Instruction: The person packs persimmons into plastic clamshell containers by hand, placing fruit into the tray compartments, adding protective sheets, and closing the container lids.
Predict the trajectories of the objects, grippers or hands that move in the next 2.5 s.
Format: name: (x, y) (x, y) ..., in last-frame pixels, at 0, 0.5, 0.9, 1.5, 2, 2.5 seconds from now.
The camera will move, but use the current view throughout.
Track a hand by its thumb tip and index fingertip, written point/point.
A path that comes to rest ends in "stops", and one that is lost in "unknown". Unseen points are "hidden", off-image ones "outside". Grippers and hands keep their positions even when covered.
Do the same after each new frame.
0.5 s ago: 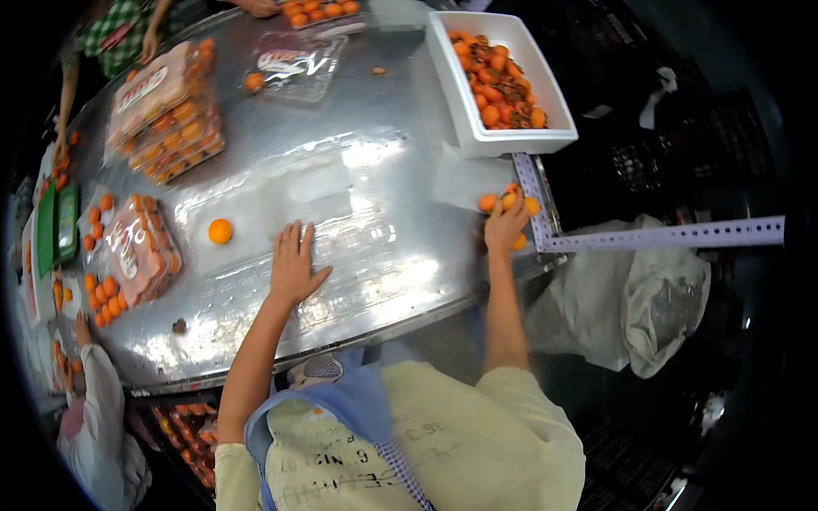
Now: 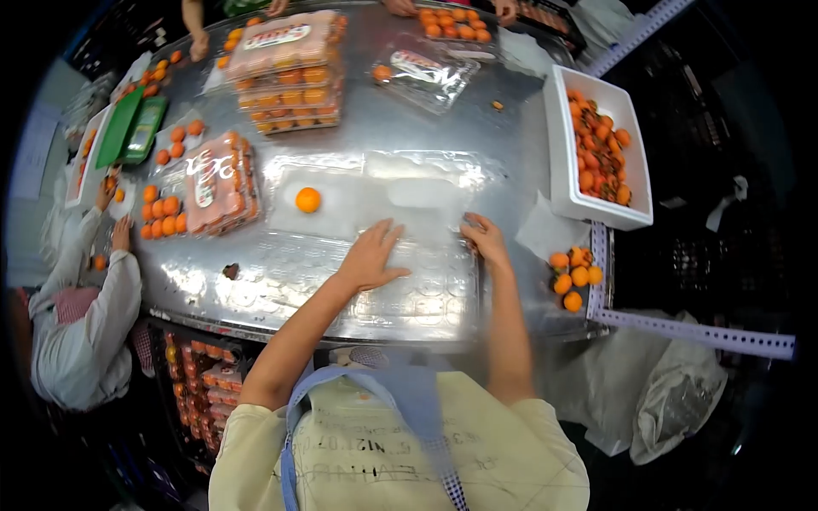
orange persimmon: (308, 199) (308, 199) (308, 199) (309, 221) (568, 247) hidden
clear plastic tray with white sheet: (311, 233) (313, 234) (315, 235) (323, 253) (275, 227) hidden
clear clamshell with red and white label: (423, 243) (419, 273) (430, 275) (430, 275) (430, 275) (454, 288)
left hand: (407, 272)/(400, 226) (296, 242)/(289, 232) (269, 242)/(251, 243) (289, 234)/(288, 241) (254, 259)/(248, 243) (412, 300)/(447, 280)
right hand: (462, 227)/(464, 219) (484, 275)/(467, 256) (424, 251)/(432, 227) (303, 235)/(297, 208) (561, 254)/(583, 239) (518, 285)/(511, 269)

